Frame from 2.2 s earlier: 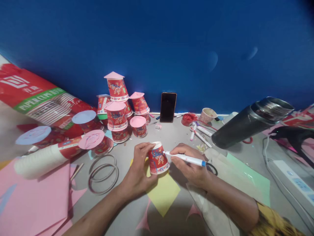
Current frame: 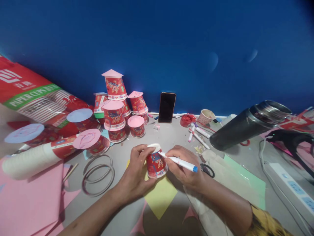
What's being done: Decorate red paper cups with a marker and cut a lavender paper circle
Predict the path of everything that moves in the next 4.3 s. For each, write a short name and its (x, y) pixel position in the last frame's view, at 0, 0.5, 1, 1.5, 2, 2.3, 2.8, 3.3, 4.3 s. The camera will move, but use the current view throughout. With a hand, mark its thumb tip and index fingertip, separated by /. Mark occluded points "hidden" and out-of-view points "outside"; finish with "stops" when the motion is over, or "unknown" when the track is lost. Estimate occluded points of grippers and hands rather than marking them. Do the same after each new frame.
red patterned paper cup: (156, 163) (157, 162) (157, 162) (157, 162) (155, 156) (152, 154) (152, 150) (158, 150) (156, 154)
white marker with blue end: (180, 162) (180, 160) (181, 157) (180, 156) (180, 145) (180, 147) (178, 154) (182, 149) (180, 160)
left hand: (157, 170)/(157, 149) (157, 170)/(156, 149) (149, 171)/(156, 148) (151, 171)/(156, 148) (153, 165)/(150, 143) (155, 165)/(146, 142) (155, 163)/(142, 141) (159, 171)/(147, 139) (156, 168)/(149, 141)
right hand: (167, 159)/(164, 159) (168, 157)/(165, 158) (169, 154)/(167, 156) (169, 155)/(167, 157) (174, 143)/(175, 149) (180, 140)/(176, 148) (169, 158)/(169, 151) (171, 151)/(174, 147) (172, 157)/(170, 159)

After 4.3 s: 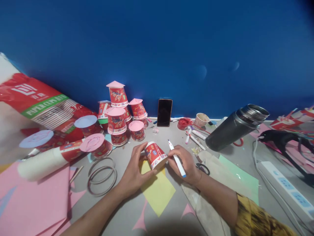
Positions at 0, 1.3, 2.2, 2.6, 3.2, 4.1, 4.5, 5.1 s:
red patterned paper cup: (156, 155) (154, 157) (147, 150) (149, 150) (148, 151) (152, 154) stops
white marker with blue end: (177, 159) (178, 149) (163, 150) (165, 152) stops
white marker with red tip: (197, 142) (197, 142) (197, 142) (193, 137) (175, 137) (176, 156) (174, 157) (174, 153)
left hand: (156, 168)/(148, 144) (156, 168)/(148, 146) (152, 159)/(138, 142) (153, 158)/(139, 138) (154, 161)/(141, 142) (156, 164)/(148, 143) (156, 165)/(147, 144) (156, 166)/(147, 145)
right hand: (170, 157)/(168, 158) (172, 149)/(171, 150) (164, 160)/(166, 156) (196, 141)/(197, 142) (176, 150)/(173, 140) (166, 156)/(165, 158) (165, 157)/(164, 159) (167, 153)/(165, 155)

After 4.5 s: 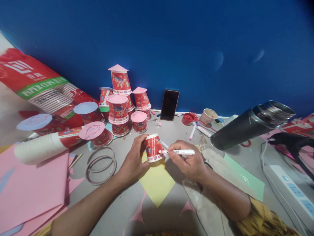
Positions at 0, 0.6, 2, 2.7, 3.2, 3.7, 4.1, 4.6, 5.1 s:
red patterned paper cup: (154, 147) (154, 148) (155, 150) (154, 150) (151, 149) (145, 147) (147, 148) (146, 147) (145, 145)
white marker with red tip: (178, 152) (179, 148) (186, 140) (190, 138) (194, 135) (194, 131) (193, 139) (193, 137) (189, 141)
left hand: (157, 159)/(149, 136) (157, 160)/(149, 137) (159, 160)/(149, 136) (160, 162)/(148, 136) (157, 161)/(145, 136) (153, 162)/(144, 136) (154, 166)/(143, 137) (154, 164)/(151, 145) (153, 164)/(149, 140)
right hand: (169, 152)/(167, 153) (171, 148)/(168, 150) (174, 140)/(173, 141) (177, 139)/(175, 140) (181, 134)/(179, 137) (186, 127)/(182, 133) (179, 139)/(177, 143) (181, 137)/(180, 142) (176, 141)/(176, 146)

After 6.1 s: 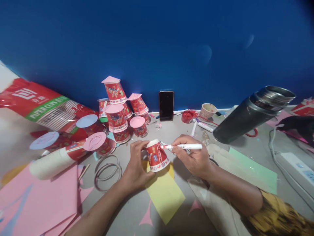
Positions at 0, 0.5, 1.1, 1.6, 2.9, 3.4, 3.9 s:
white marker with red tip: (182, 146) (179, 150) (176, 151) (173, 157) (173, 163) (176, 150) (168, 161)
right hand: (173, 147)/(172, 148) (171, 149)/(170, 153) (168, 150)/(167, 155) (165, 156)/(164, 160) (162, 162)/(162, 167) (170, 152)/(165, 152) (165, 162)/(161, 167)

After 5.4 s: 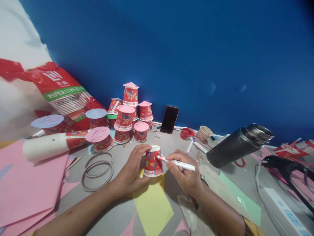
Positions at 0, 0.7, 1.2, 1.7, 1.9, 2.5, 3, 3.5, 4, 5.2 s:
red patterned paper cup: (153, 162) (154, 162) (149, 161) (149, 164) (150, 163) (150, 163) (149, 159) (152, 159) (158, 153) (151, 150)
white marker with red tip: (177, 163) (179, 161) (180, 158) (172, 171) (175, 169) (171, 174) (170, 166) (171, 166) (181, 153) (197, 146)
left hand: (147, 170)/(153, 149) (146, 171)/(152, 149) (149, 167)/(150, 147) (153, 171)/(152, 151) (152, 171)/(152, 150) (153, 170)/(152, 150) (151, 167)/(149, 147) (153, 171)/(146, 141) (156, 171)/(147, 144) (149, 159)/(141, 140)
right hand: (168, 160)/(166, 161) (170, 158)/(167, 161) (173, 156)/(173, 157) (164, 167)/(163, 171) (167, 165)/(165, 170) (163, 170)/(163, 176) (164, 168)/(161, 167) (166, 165)/(163, 166) (172, 155)/(175, 151) (197, 150)/(194, 151)

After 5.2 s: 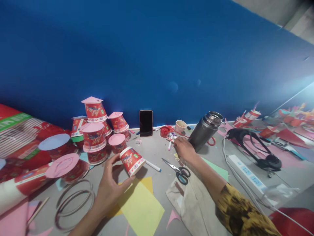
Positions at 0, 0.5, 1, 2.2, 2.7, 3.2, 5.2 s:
red patterned paper cup: (132, 161) (131, 161) (130, 161) (145, 162) (149, 178) (151, 165) (132, 171)

